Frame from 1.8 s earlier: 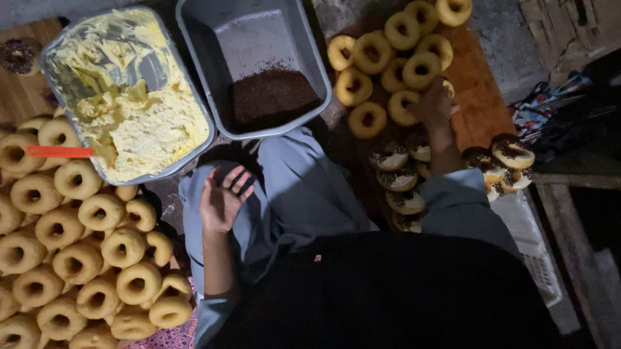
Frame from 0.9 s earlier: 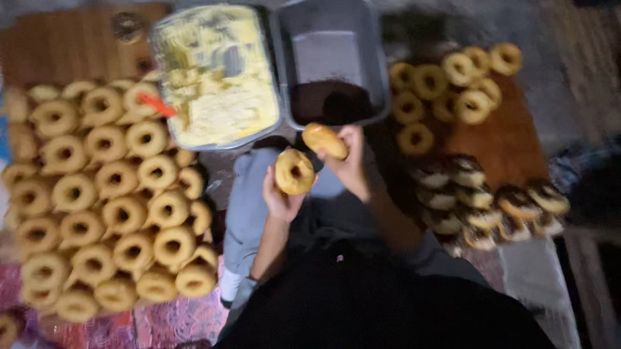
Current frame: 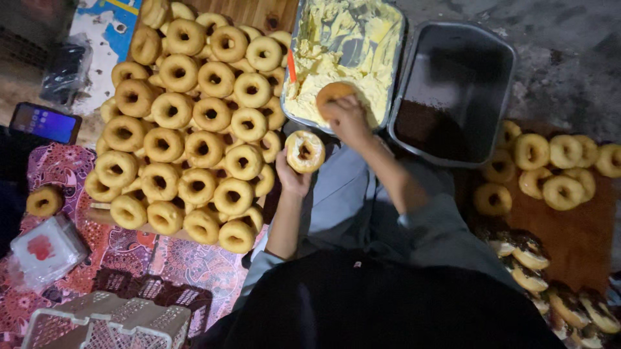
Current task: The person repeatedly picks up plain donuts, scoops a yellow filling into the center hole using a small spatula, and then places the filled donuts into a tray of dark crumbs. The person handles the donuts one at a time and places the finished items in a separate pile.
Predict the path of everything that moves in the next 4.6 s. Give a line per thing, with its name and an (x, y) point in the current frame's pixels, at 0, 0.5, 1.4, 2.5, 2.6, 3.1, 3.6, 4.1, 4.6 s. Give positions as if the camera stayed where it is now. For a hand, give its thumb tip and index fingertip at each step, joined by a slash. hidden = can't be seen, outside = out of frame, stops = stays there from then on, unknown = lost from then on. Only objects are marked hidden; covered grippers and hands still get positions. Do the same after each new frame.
ring donut: (337, 100) (339, 115) (350, 158) (444, 120) (434, 129) (486, 164) (591, 297) (577, 288) (576, 295)
ring donut: (305, 151) (312, 152) (330, 153) (352, 178) (359, 180) (352, 179) (352, 176) (362, 182) (429, 140)
left hand: (283, 147)/(298, 136) (289, 150)/(308, 138) (322, 161)/(326, 137) (329, 168)/(348, 163) (336, 170)/(354, 167) (328, 170)/(347, 165) (331, 166)/(350, 160) (341, 175)/(362, 170) (351, 161)/(363, 163)
right hand: (327, 123)/(320, 111) (326, 140)/(322, 121) (351, 168)/(360, 143) (435, 120)/(440, 105) (429, 129)/(432, 117) (514, 172)/(511, 163) (606, 316)/(618, 309) (589, 280)/(598, 280) (449, 142)/(449, 130)

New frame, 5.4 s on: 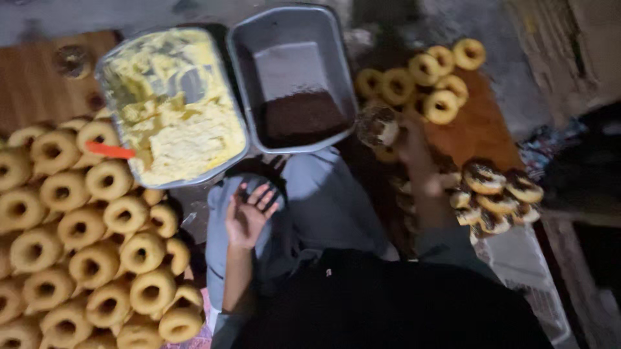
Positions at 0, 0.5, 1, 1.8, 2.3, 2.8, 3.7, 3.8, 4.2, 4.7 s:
ring donut: (377, 126) (489, 150) (465, 154) stops
ring donut: (441, 107) (441, 107) (441, 107) (441, 107) (441, 107) (423, 95) (266, 163) (225, 200) (183, 150) (186, 157)
ring donut: (386, 152) (386, 152) (386, 152) (386, 152) (386, 152) (386, 152) (257, 192) (234, 201) (212, 199) (213, 197)
left hand: (230, 198)/(244, 186) (227, 195)/(241, 183) (227, 195)/(243, 183) (226, 193)/(242, 181) (225, 194)/(241, 181) (225, 193)/(241, 180) (225, 204)/(244, 186) (203, 213)/(221, 192) (178, 221)/(187, 202) (179, 221)/(187, 200)
right hand: (401, 120)/(395, 113) (506, 151)/(508, 145) (488, 151)/(498, 146) (430, 172)/(462, 146) (405, 171)/(434, 148) (431, 95)/(438, 93) (265, 179)/(260, 157) (238, 207)/(228, 184) (192, 171)/(175, 162) (197, 175)/(181, 168)

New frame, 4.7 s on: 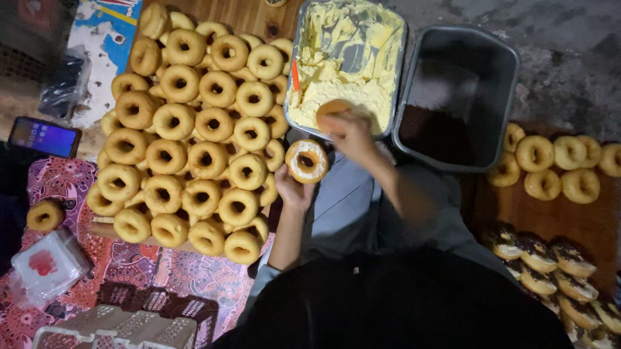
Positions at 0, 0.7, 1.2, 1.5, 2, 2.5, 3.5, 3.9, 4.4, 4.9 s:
ring donut: (336, 116) (361, 138) (445, 115) (437, 132) (534, 229) (620, 309) (607, 298) stops
ring donut: (307, 161) (313, 161) (343, 179) (341, 178) (335, 176) (346, 176) (446, 123) (427, 137) (562, 244) (601, 273)
left hand: (283, 164)/(299, 150) (292, 160)/(310, 148) (322, 170)/(340, 163) (321, 170)/(339, 163) (318, 168)/(336, 161) (327, 167)/(344, 156) (339, 160)/(350, 155) (338, 162)/(350, 158) (339, 163)/(356, 161) (342, 163)/(358, 159)
right hand: (327, 136)/(321, 122) (349, 161)/(349, 140) (431, 123)/(440, 108) (430, 141)/(432, 128) (561, 246)/(555, 239) outside (444, 128)/(448, 117) (432, 144)/(429, 133) (584, 262)/(584, 252) outside

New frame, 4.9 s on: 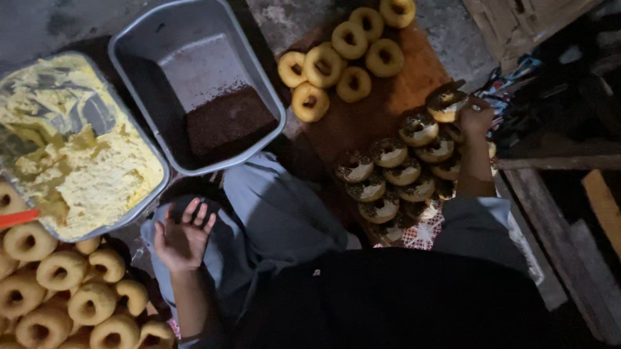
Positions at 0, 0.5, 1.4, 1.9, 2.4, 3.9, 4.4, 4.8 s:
ring donut: (353, 84) (353, 84) (312, 85) (271, 149) (155, 240) (112, 248) (122, 213) (177, 173)
ring donut: (323, 65) (323, 65) (307, 97) (253, 140) (148, 245) (126, 252) (142, 239) (146, 221)
left hand: (155, 225)/(170, 206) (153, 225)/(167, 206) (154, 225)/(167, 206) (161, 227)/(176, 200) (120, 258)/(135, 229) (104, 267)/(115, 239) (109, 258)/(125, 226) (117, 240)/(133, 211)
right hand: (469, 99)/(473, 96) (376, 75)/(381, 71) (312, 89)/(319, 82) (272, 152)/(272, 134) (168, 253)/(150, 238) (134, 246)/(110, 244) (143, 236)/(115, 232) (200, 185)/(175, 174)

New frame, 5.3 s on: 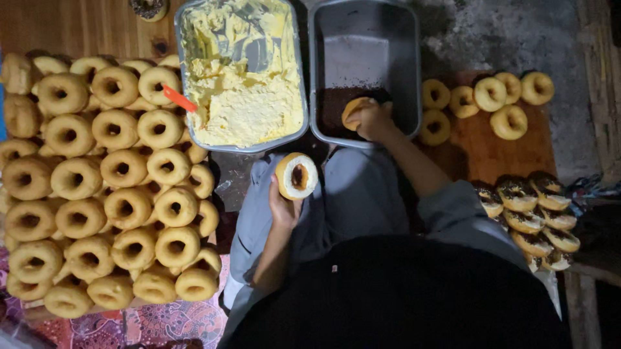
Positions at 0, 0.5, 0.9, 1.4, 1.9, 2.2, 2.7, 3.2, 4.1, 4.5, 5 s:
ring donut: (359, 113) (446, 152) (440, 167) (444, 179) stops
ring donut: (296, 176) (293, 177) (292, 175) (324, 188) (361, 109) (360, 113) (504, 170) (481, 186) (489, 188) stops
ring donut: (433, 127) (433, 127) (433, 127) (433, 127) (433, 127) (433, 127) (433, 127) (433, 127) (433, 127) (428, 130) (427, 100)
left hand: (271, 176)/(289, 163) (265, 176)/(285, 162) (262, 174)/(283, 159) (299, 173)/(323, 172) (278, 172)/(294, 169) (278, 173)/(294, 169) (276, 173)/(294, 166) (274, 176)/(293, 169) (276, 176)/(294, 167) (275, 174)/(294, 166) (275, 170)/(294, 162)
right hand: (359, 118)/(352, 111) (465, 162)/(466, 148) (468, 166)/(465, 160) (404, 176)/(395, 168) (360, 108)/(361, 97) (365, 120)/(361, 109) (516, 181)/(520, 172) (492, 192)/(501, 187) (437, 180)/(471, 166) (436, 123)/(447, 129) (428, 103)/(438, 108)

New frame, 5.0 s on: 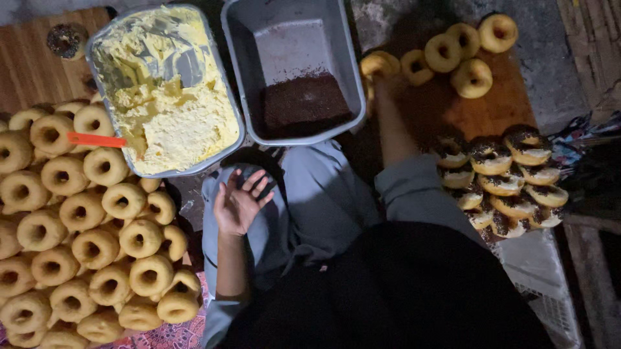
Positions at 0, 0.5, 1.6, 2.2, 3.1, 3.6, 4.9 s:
ring donut: (376, 69) (372, 72) (234, 206) (230, 205) (232, 208) (233, 205) (240, 215)
ring donut: (385, 64) (376, 78) (235, 185) (232, 185) (237, 187) (237, 184) (241, 196)
left hand: (219, 185)/(239, 171) (216, 184)/(235, 173) (227, 203)/(229, 184) (222, 202)/(229, 186) (226, 202)/(234, 189) (225, 200)/(234, 186) (233, 211)/(235, 188)
right hand: (380, 71)/(392, 74) (380, 73)/(396, 67) (216, 146)/(214, 124) (337, 138)/(320, 132) (434, 176)/(420, 159) (428, 171)/(419, 158) (239, 163)/(233, 139)

